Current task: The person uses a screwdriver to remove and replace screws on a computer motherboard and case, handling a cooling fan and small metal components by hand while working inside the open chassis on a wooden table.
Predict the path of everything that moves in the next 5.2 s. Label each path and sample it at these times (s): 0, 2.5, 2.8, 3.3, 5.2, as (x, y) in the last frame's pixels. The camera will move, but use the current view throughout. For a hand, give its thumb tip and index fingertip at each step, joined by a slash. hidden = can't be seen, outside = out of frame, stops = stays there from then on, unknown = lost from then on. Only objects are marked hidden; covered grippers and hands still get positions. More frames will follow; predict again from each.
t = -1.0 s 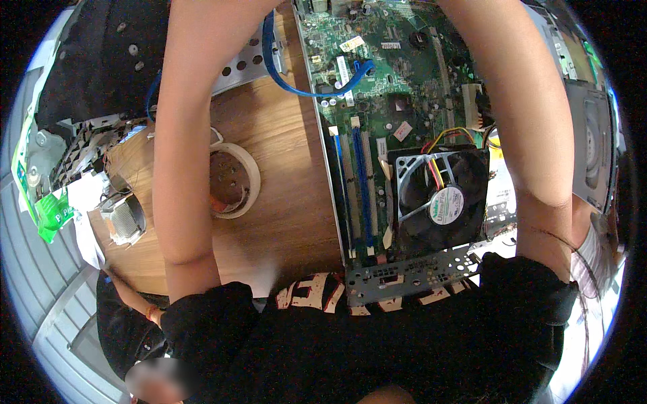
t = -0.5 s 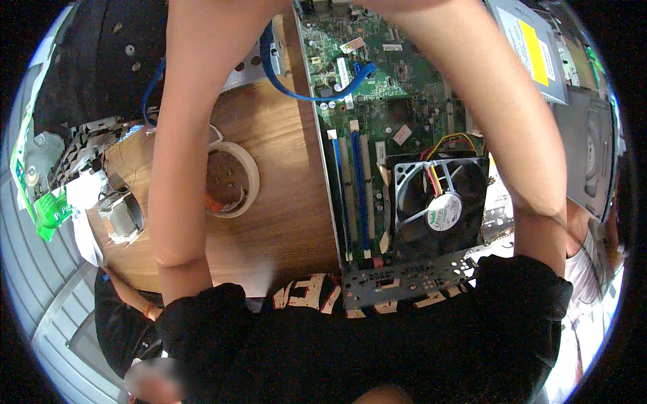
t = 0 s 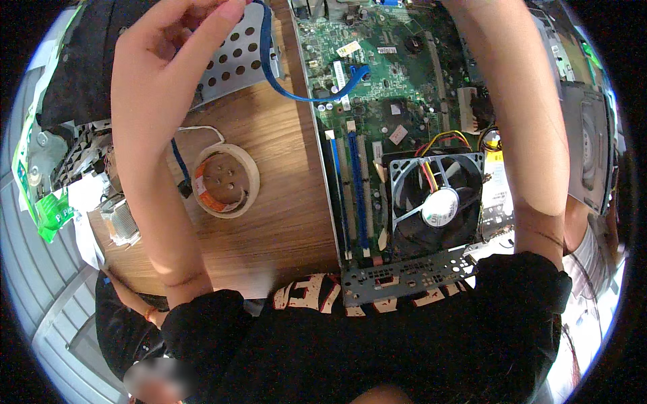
left hand: (219, 10)/(230, 2) outside outside outside outside

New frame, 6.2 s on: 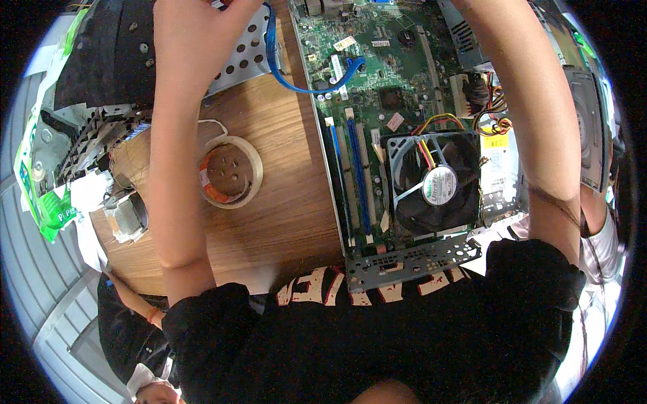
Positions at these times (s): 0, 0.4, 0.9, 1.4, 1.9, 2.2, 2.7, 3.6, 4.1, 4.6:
green-handled screwdriver: hidden hidden hidden hidden hidden hidden hidden (291, 4) outside (479, 62)
left hand: outside outside outside outside outside outside outside outside outside (378, 5)/outside

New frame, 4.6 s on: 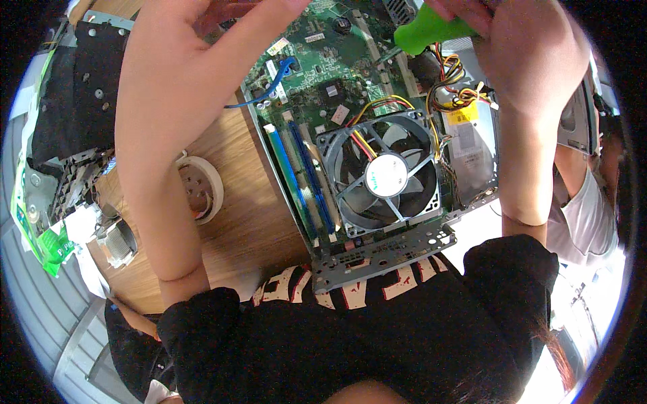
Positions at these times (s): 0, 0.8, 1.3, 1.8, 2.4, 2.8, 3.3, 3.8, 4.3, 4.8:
green-handled screwdriver: (423, 32) (414, 36) (413, 33) (411, 34) (418, 30) (422, 39) (398, 29) (395, 18) (397, 18) (401, 16)
left hand: (279, 4)/outside (281, 18)/(284, 11) (298, 19)/(297, 12) (313, 22)/(312, 14) (393, 50)/(400, 32) (394, 59)/(395, 38) (384, 56)/(387, 33) (382, 48)/(378, 17) (380, 40)/(371, 0) (360, 39)/(369, 4)
right hand: outside (492, 1)/outside outside outside unknown

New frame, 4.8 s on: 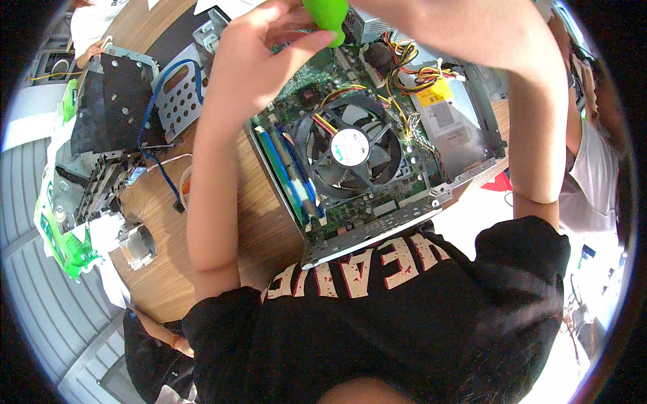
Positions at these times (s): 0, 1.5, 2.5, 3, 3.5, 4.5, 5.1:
green-handled screwdriver: (329, 18) (315, 34) hidden hidden (535, 111) outside (221, 3)
left hand: (317, 47)/(320, 18) (342, 52)/(313, 39) (253, 120)/(245, 108) (204, 207)/(201, 200) (201, 210)/(193, 196) (188, 217)/(187, 212) (180, 229)/(178, 221)
right hand: outside (263, 14)/outside outside unknown

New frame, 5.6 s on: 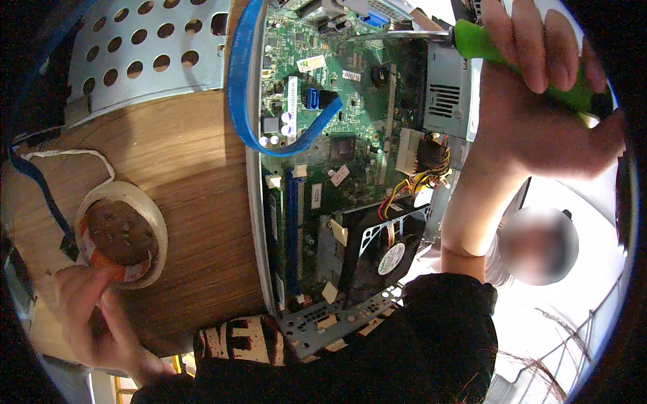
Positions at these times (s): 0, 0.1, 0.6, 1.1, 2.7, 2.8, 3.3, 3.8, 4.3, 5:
green-handled screwdriver: (483, 43) (467, 35) outside hidden outside outside outside outside outside outside
left hand: (105, 286)/(97, 269) (103, 288)/(93, 272) (93, 284)/(88, 272) (90, 277)/(88, 266) (81, 236)/(47, 169) unknown

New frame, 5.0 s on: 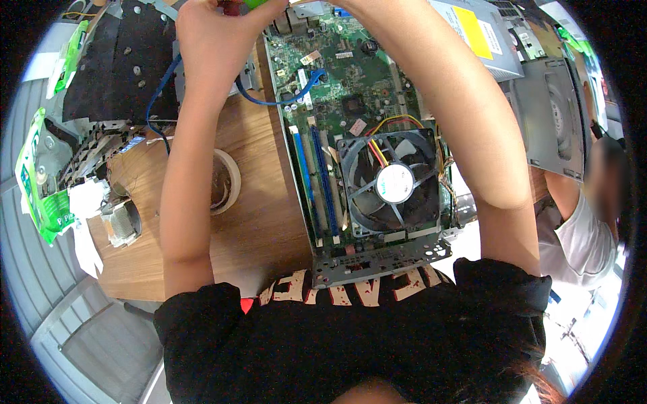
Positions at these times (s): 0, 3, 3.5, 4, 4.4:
green-handled screwdriver: (255, 4) hidden hidden hidden outside
left hand: (272, 0)/outside outside/(239, 3) outside outside outside

